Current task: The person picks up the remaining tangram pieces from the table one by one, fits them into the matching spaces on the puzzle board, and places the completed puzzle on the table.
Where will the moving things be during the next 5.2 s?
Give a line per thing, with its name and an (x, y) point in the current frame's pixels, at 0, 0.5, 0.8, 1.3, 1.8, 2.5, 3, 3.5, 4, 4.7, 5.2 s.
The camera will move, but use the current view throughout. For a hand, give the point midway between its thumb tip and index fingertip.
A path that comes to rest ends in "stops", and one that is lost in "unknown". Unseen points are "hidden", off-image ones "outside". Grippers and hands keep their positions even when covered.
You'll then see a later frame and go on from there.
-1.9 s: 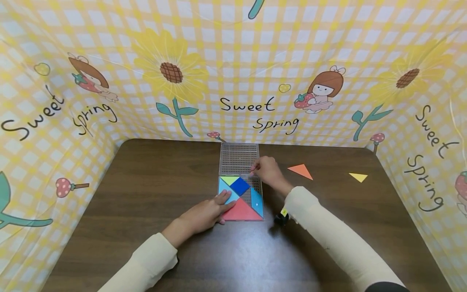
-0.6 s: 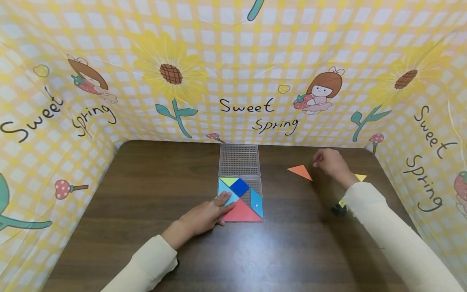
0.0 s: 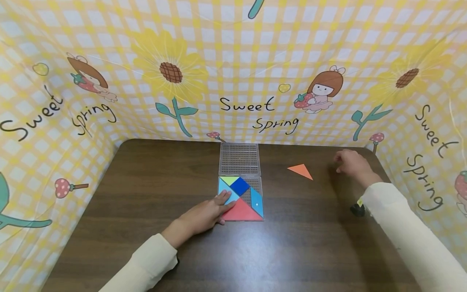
small yellow triangle tangram piece: (358, 176) (358, 176) (358, 176) (357, 175) (360, 177) (348, 166) (338, 153) (326, 150) (312, 149) (294, 152) (286, 154)
right hand: (326, 166) (343, 171) (346, 176) (348, 177) (350, 176) (339, 161) (330, 150) (318, 147) (305, 147) (287, 148) (279, 150)

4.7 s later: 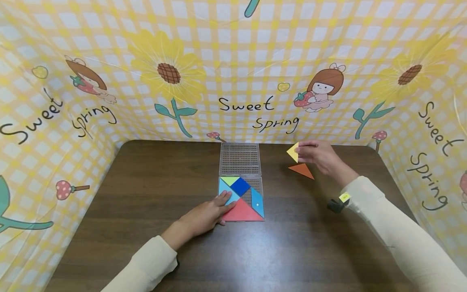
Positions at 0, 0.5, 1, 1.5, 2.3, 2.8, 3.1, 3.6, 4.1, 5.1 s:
small yellow triangle tangram piece: (293, 152) (286, 154) (272, 161) (258, 172) (248, 193) (247, 195) stops
right hand: (288, 148) (279, 149) (266, 156) (251, 167) (240, 187) (240, 190) (241, 190) (241, 190) (243, 186) (289, 167)

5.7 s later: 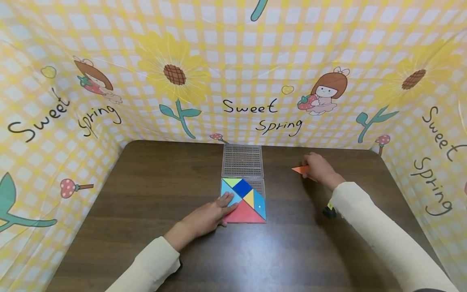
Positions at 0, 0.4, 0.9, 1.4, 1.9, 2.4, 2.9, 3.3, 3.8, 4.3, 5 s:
orange triangle tangram piece: (301, 170) (306, 172) (305, 164) (299, 158) (292, 161) (282, 165) (273, 168) (266, 173) (259, 179) (257, 183) (257, 183)
right hand: (294, 171) (297, 167) (297, 161) (293, 156) (285, 159) (275, 162) (266, 164) (258, 168) (250, 174) (248, 178) (249, 180)

